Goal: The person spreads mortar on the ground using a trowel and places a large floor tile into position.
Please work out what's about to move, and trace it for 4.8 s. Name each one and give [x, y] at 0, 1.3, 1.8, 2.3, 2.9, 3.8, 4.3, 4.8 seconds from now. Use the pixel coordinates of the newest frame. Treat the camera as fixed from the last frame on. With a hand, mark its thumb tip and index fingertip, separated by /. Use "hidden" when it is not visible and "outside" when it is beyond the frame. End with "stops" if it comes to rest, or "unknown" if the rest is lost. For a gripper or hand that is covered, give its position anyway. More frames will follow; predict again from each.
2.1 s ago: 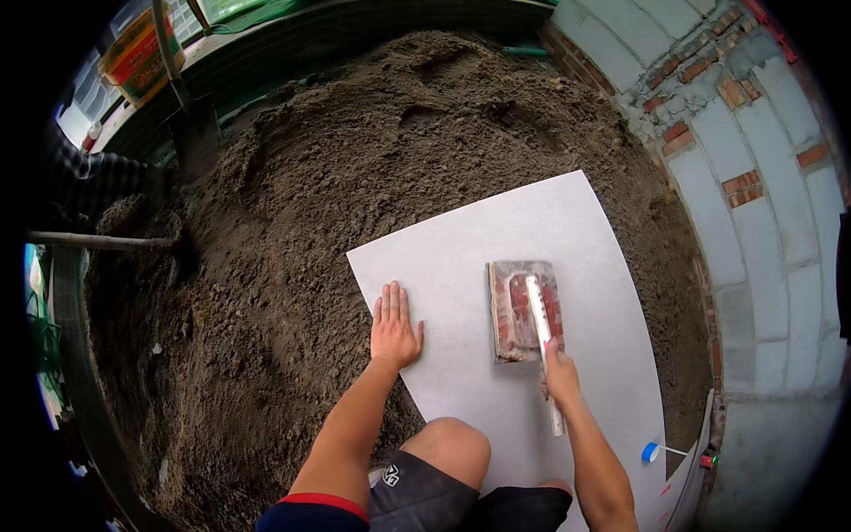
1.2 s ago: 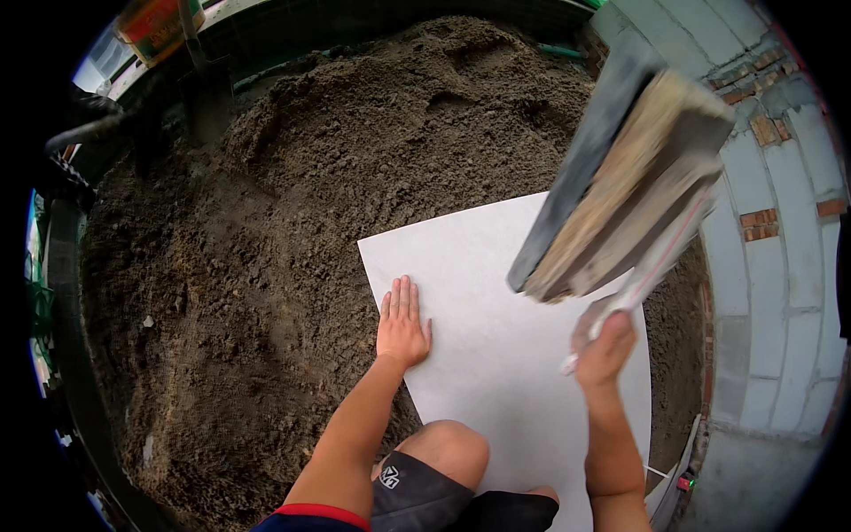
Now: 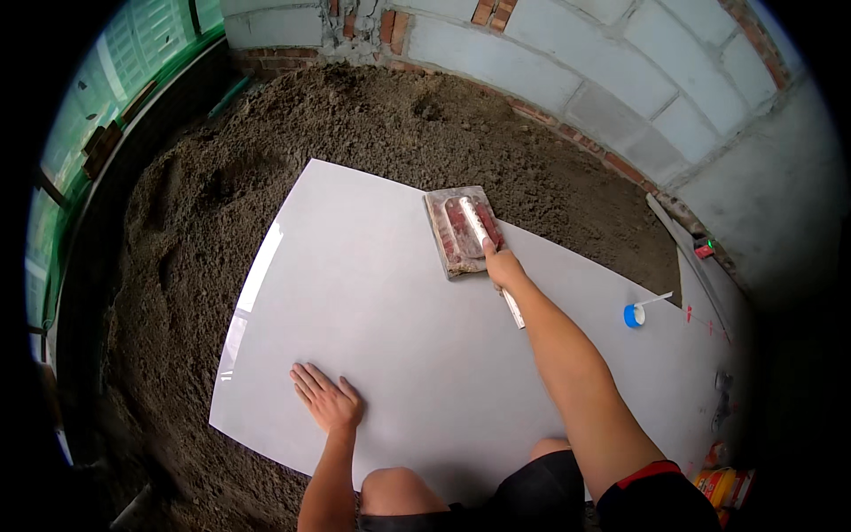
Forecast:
red tile beating paddle with white handle: [465, 234] [596, 395] [629, 476] [617, 390] [604, 413] [599, 431] hidden hidden
blue round height gauge with metal ruler: [634, 315] [634, 315] [634, 315] [634, 315] [634, 315] [403, 271] [321, 196] [320, 195]
left hand: [340, 380]/[304, 366] [380, 338]/[343, 321] [495, 387]/[474, 368] [494, 388]/[478, 367] [531, 374]/[532, 346] [393, 302]/[393, 290] [313, 221]/[312, 213] [292, 361]/[272, 343]
right hand: [485, 242]/[490, 276] [601, 426]/[584, 447] [627, 510]/[596, 528] [619, 414]/[599, 426] [601, 440]/[581, 450] [604, 469]/[590, 478] unknown

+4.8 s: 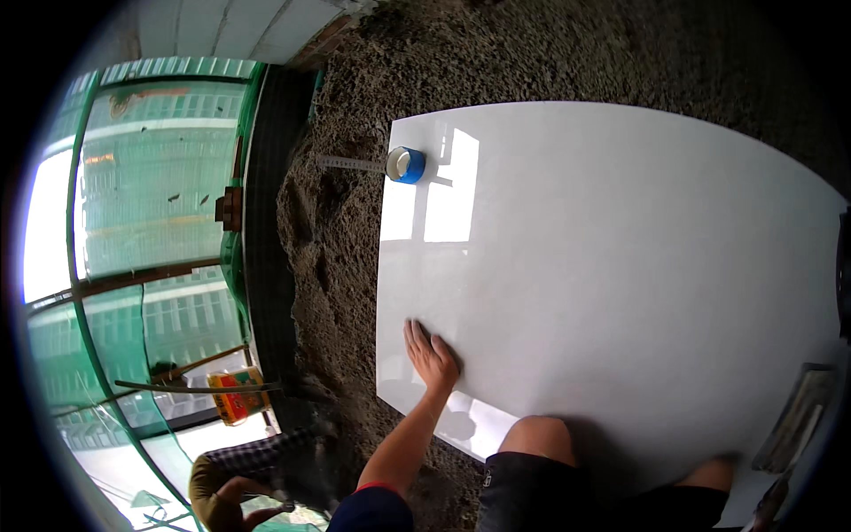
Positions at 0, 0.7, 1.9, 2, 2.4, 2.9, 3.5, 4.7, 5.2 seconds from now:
red tile beating paddle with white handle: hidden hidden [458, 268] [498, 284] [300, 246] [266, 244] [285, 280] [368, 264] [366, 71]
left hand: [436, 336]/[416, 320] [477, 373]/[446, 365] unknown

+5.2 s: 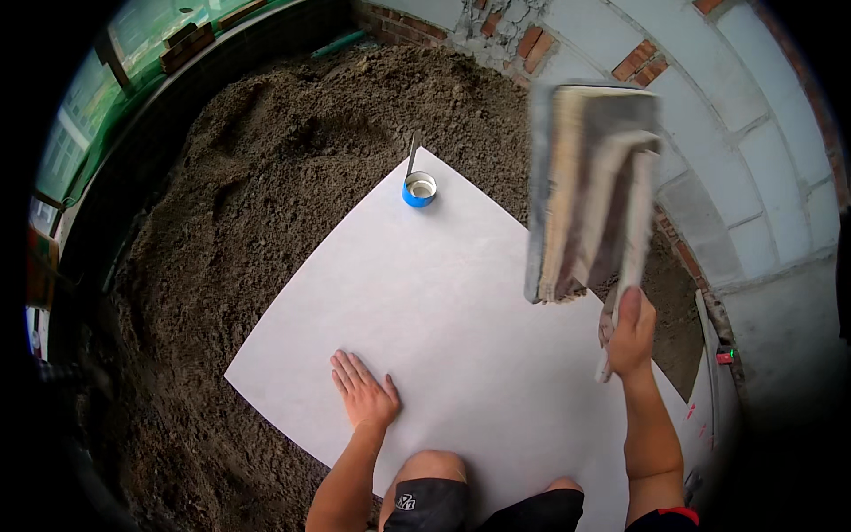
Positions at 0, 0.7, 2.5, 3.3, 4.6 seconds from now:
red tile beating paddle with white handle: [596, 197] [528, 265] [496, 290] [604, 307] [616, 525]
left hand: [386, 377]/[349, 356] [413, 357]/[377, 331] unknown
right hand: [615, 291]/[602, 315] [558, 318]/[555, 324] [517, 306]/[523, 316] [624, 355]/[608, 376] outside

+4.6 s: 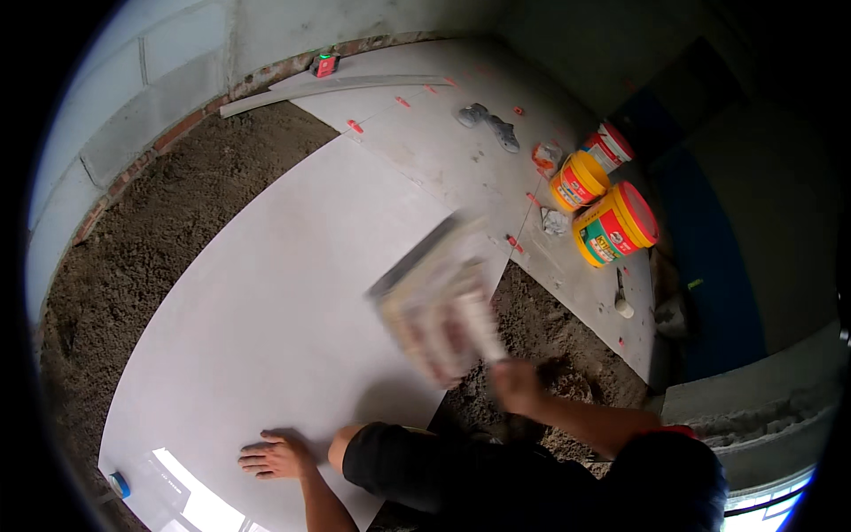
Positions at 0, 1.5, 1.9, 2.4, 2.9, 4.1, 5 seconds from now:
red tile beating paddle with white handle: [439, 303] [221, 262] [284, 387] [289, 409] [220, 423] outside [194, 491]
left hand: [265, 432]/[244, 452] [317, 518]/outside [312, 509]/outside unknown
right hand: [491, 359]/[486, 372] [373, 296]/[381, 318] [323, 370]/[347, 358] [324, 397]/[330, 372] [283, 431]/[296, 412] outside [207, 478]/[235, 464]

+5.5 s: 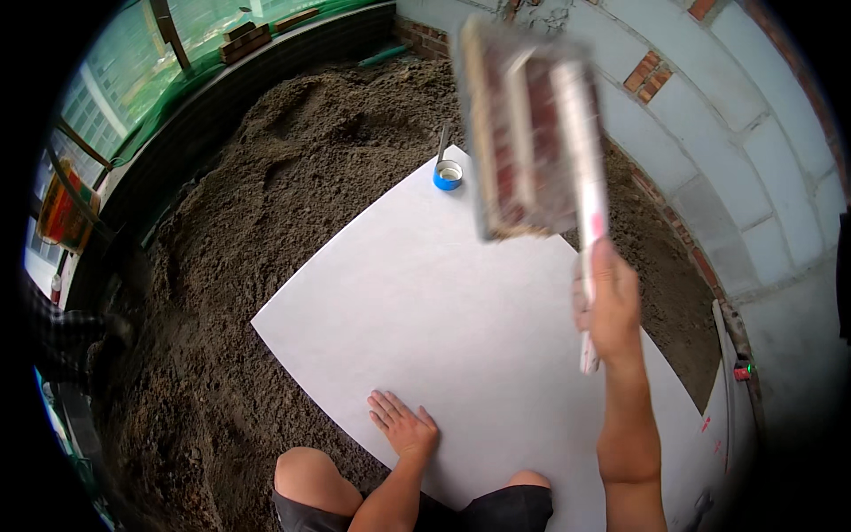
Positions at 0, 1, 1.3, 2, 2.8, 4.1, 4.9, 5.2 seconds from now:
red tile beating paddle with white handle: [532, 140] [496, 258] [502, 258] [443, 256] [649, 328] [604, 483] [663, 489] [617, 508]
right hand: [599, 247]/[575, 284] [516, 280]/[524, 314] [522, 272]/[525, 303] [469, 270]/[476, 301] [647, 403]/[630, 418] [584, 497]/[566, 497] [629, 510]/[599, 515] [596, 514]/[575, 515]

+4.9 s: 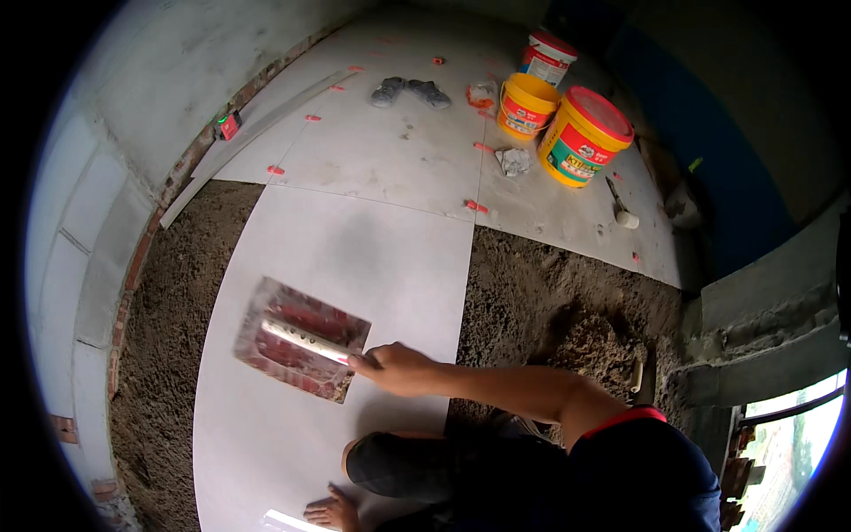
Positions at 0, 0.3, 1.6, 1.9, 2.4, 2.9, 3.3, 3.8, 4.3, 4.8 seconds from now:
red tile beating paddle with white handle: [303, 340] [369, 327] [318, 292] [318, 292] [318, 292] [318, 292] [318, 292] [318, 292] [319, 304] outside
left hand: [329, 488]/[305, 509] [347, 484]/[310, 492] [435, 235]/[440, 231] [433, 219]/[435, 220] [342, 205]/[345, 219] [280, 196]/[287, 212] [268, 190]/[271, 201] [249, 415]/[241, 422] [318, 482]/[316, 505] [313, 473]/[310, 496]
right hand: [350, 362]/[376, 377] [386, 344]/[401, 352] [408, 275]/[411, 261] [414, 276]/[419, 255] [419, 275]/[425, 250] [418, 275]/[423, 250] [423, 274]/[429, 249] [424, 267]/[428, 242] [359, 321]/[377, 331] [217, 515]/[211, 495]

